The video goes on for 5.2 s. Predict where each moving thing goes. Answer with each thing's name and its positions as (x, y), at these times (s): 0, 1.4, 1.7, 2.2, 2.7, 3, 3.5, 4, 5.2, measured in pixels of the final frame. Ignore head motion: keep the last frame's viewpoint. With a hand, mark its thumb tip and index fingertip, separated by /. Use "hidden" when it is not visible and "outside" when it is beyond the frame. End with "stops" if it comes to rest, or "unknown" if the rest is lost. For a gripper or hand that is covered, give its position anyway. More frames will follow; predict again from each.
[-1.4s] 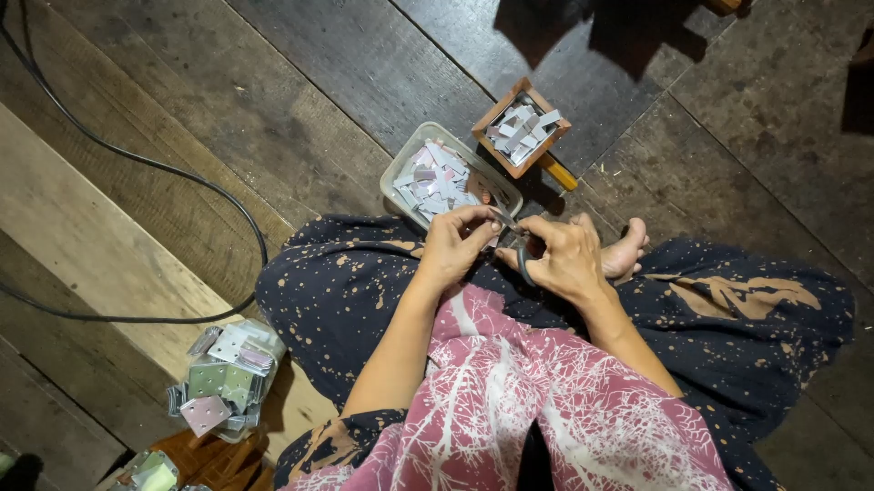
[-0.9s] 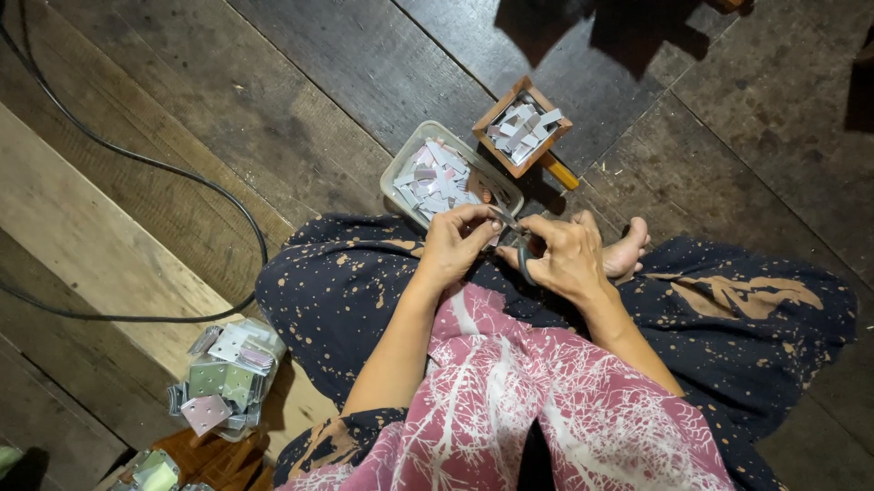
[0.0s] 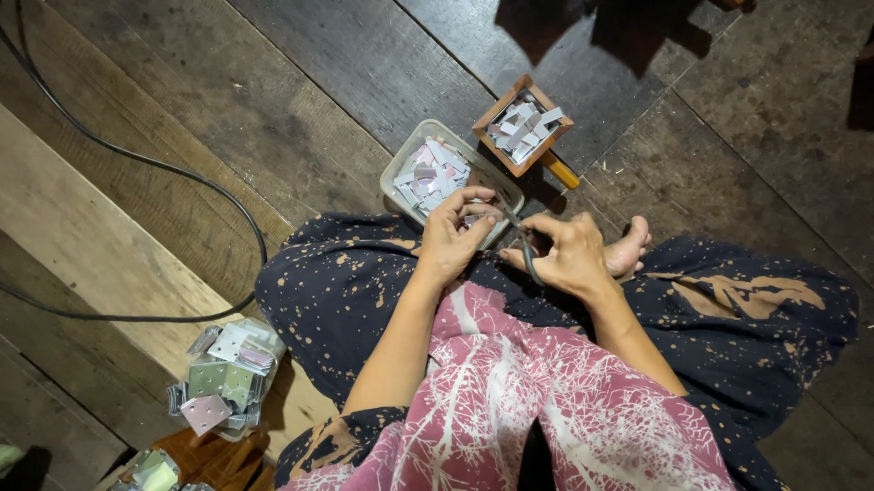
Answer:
small pink and grey strip: (478, 211) (486, 212) (487, 214) (492, 216) (491, 219) (487, 220) (489, 216) (487, 219) (520, 137)
left hand: (495, 221)/(495, 193) (482, 212)/(468, 205) (491, 212)/(483, 196) (495, 224)/(480, 202) (498, 222)/(481, 207) (497, 219)/(478, 202) (498, 222)/(482, 202) (493, 228)/(484, 208) (465, 171)/(478, 165)

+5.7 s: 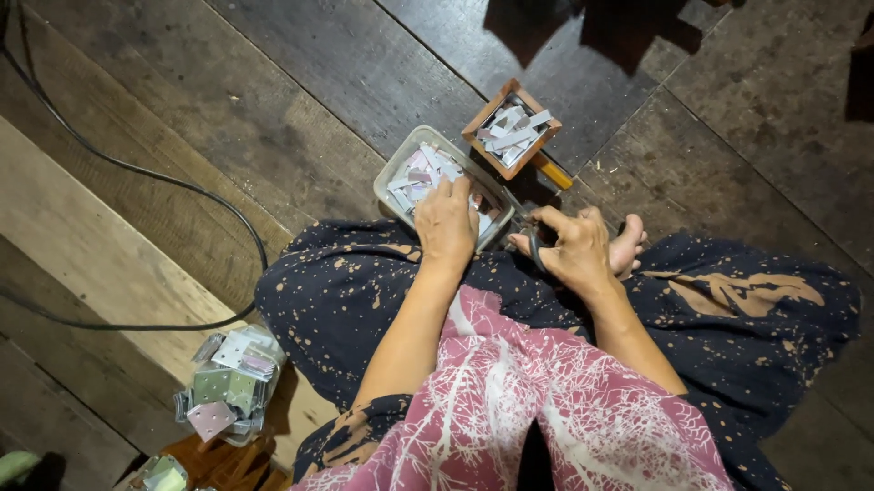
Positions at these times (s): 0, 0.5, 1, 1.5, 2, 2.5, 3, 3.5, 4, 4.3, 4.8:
metal scissors with dark handles: (527, 222) (513, 230) stops
small pink and grey strip: hidden (478, 219) (474, 213) (473, 214) (484, 216) (475, 223) (473, 223) (462, 210) (478, 213) stops
left hand: (469, 209)/(465, 191) (477, 227)/(478, 206) (486, 232)/(476, 200) (487, 232)/(474, 204) (487, 224)/(479, 211) (484, 230)/(477, 207) (479, 232)/(473, 209) (476, 217)/(454, 200) (484, 219)/(478, 202) (485, 226)/(471, 204) (488, 226)/(473, 209)
right hand: (516, 241)/(536, 221) (499, 253)/(517, 230) (498, 257)/(513, 231) (498, 254)/(511, 233) (506, 249)/(522, 228) (502, 257)/(517, 234) (512, 259)/(520, 237) (502, 252)/(515, 236) (498, 253)/(515, 232) stops

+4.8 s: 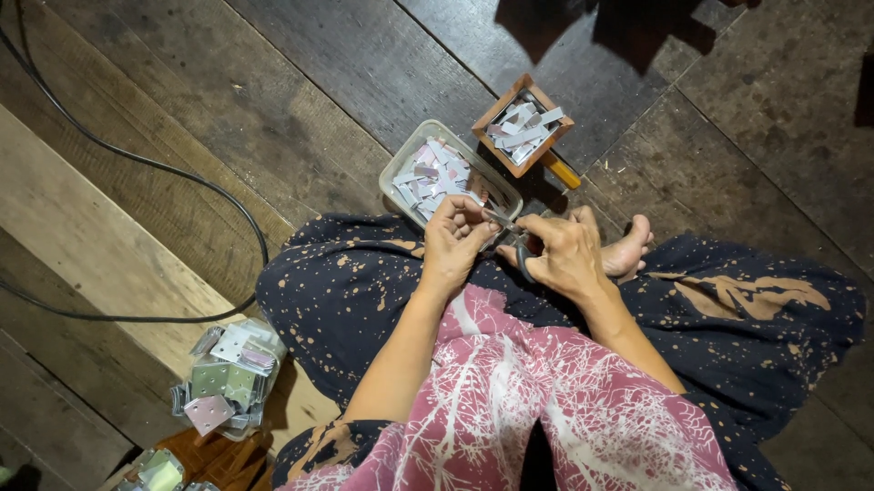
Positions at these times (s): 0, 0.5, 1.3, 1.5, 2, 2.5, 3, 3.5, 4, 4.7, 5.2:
metal scissors with dark handles: (515, 229) (520, 228) (515, 233) (515, 233) (522, 228) (535, 217) (533, 219) (529, 220) (530, 219) (515, 230) (505, 234)
small pink and grey strip: (489, 218) (488, 223) (479, 225) (480, 225) (476, 221) (497, 134) (517, 137) hidden hidden hidden hidden
small pink and grey strip: hidden hidden hidden hidden hidden hidden hidden hidden hidden (462, 214) (481, 230)
left hand: (494, 226)/(479, 209) (493, 222)/(474, 208) (493, 233)/(481, 214) (492, 234)/(480, 215) (498, 224)/(481, 208) (497, 141)/(504, 120) (516, 142)/(522, 124) (479, 205)/(469, 186) (468, 205)/(468, 194) (466, 218)/(460, 199) (487, 227)/(482, 213)
right hand: (504, 253)/(519, 230) (512, 247)/(525, 228) (521, 256)/(523, 238) (522, 254)/(523, 236) (512, 251)/(523, 234) (520, 236)/(540, 219) (521, 236)/(536, 218) (517, 238)/(534, 220) (517, 236)/(533, 220) (501, 247)/(518, 226) (494, 256)/(508, 232)

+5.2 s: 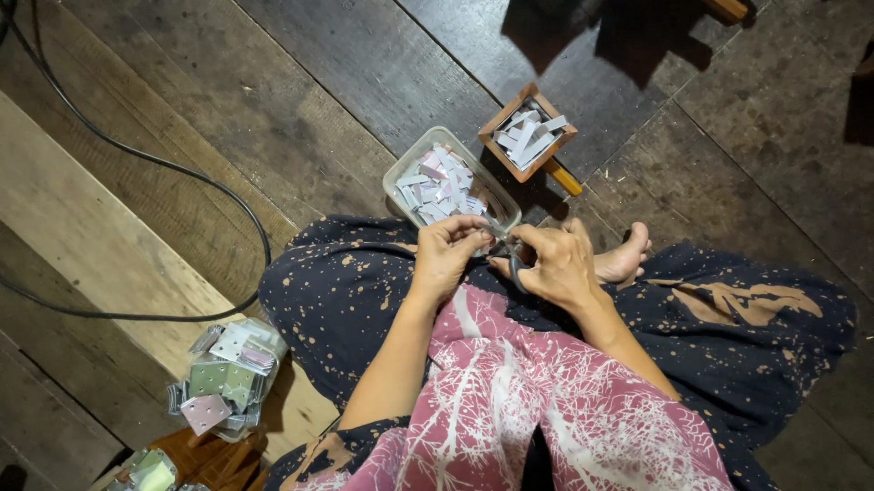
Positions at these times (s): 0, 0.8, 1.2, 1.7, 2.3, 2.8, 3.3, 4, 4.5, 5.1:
small pink and grey strip: (485, 237) (489, 242) (473, 222) (477, 225) (473, 223) (481, 222) (483, 229) (486, 237) (480, 224) (476, 230)
left hand: (490, 235)/(486, 221) (496, 235)/(488, 224) (491, 230)/(481, 199) (485, 239)/(482, 213) (489, 232)/(474, 211) (473, 222)/(461, 215) (488, 234)/(476, 210) (491, 233)/(475, 216) (490, 232)/(474, 211) (489, 238)/(477, 218)

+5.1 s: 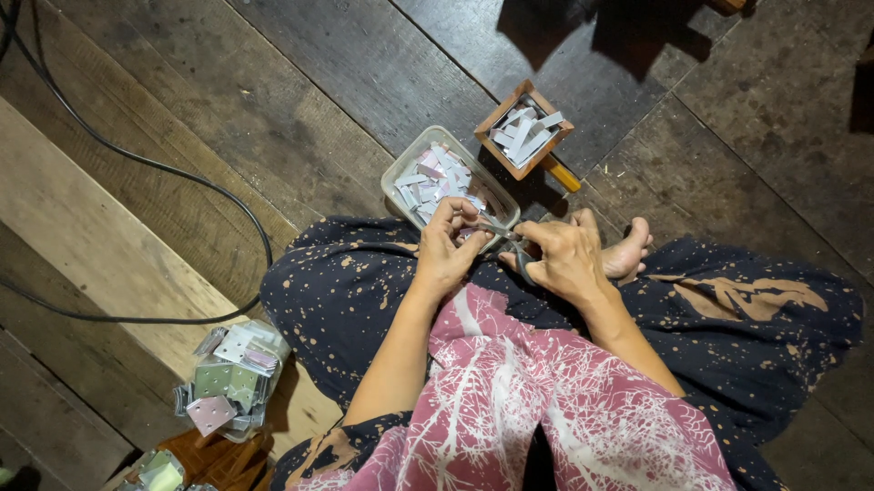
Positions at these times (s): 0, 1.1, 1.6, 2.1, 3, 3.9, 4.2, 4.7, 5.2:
metal scissors with dark handles: (512, 236) (513, 224) (529, 205) (536, 208) (535, 204) (534, 203) (537, 203) (524, 206) (524, 212)
small pink and grey strip: (477, 228) (496, 159) (523, 138) stops
left hand: (488, 236)/(475, 215) (490, 170)/(497, 158) (634, 460)/outside unknown
right hand: (505, 258)/(519, 235) (504, 246)/(518, 227) (518, 228)/(531, 207) (525, 226)/(536, 207) (525, 224)/(538, 205) (522, 225)/(537, 203) (532, 227)/(540, 203) (511, 227)/(526, 207) (510, 231)/(524, 211)

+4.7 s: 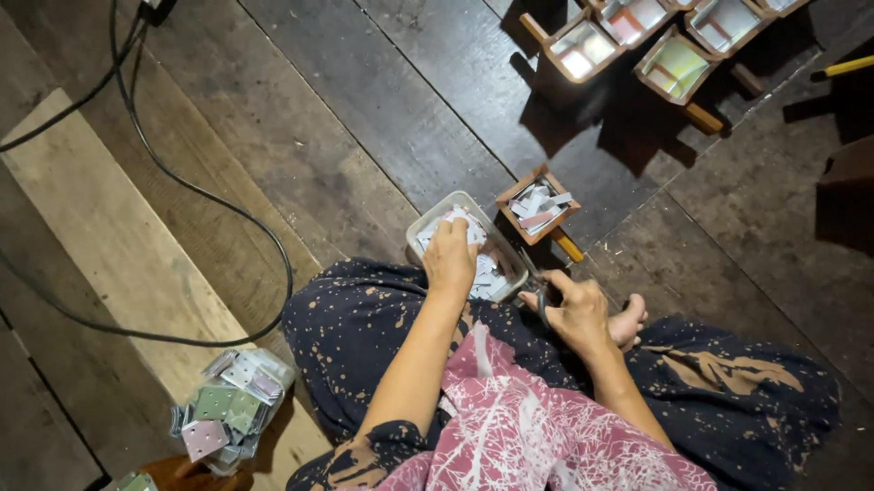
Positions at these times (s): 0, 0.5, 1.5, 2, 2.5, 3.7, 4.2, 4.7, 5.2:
metal scissors with dark handles: (537, 280) (535, 285) (518, 296) stops
small pink and grey strip: hidden (462, 229) (499, 297) (501, 301) (499, 283) (493, 280) (492, 282) (500, 287) (502, 295)
left hand: (476, 246)/(466, 230) (468, 248)/(472, 237) (501, 296)/(506, 288) (503, 294)/(505, 283) (502, 290)/(501, 272) (496, 287)/(489, 270) (497, 280)/(490, 265) (503, 296)/(496, 264) (507, 296)/(494, 265)
right hand: (523, 298)/(538, 281) (521, 301)/(536, 284) (509, 319)/(523, 297) (518, 319)/(523, 297) (516, 310)/(528, 294) (510, 319)/(523, 304) (511, 314)/(525, 299) (511, 317)/(526, 294) (523, 314)/(526, 291)

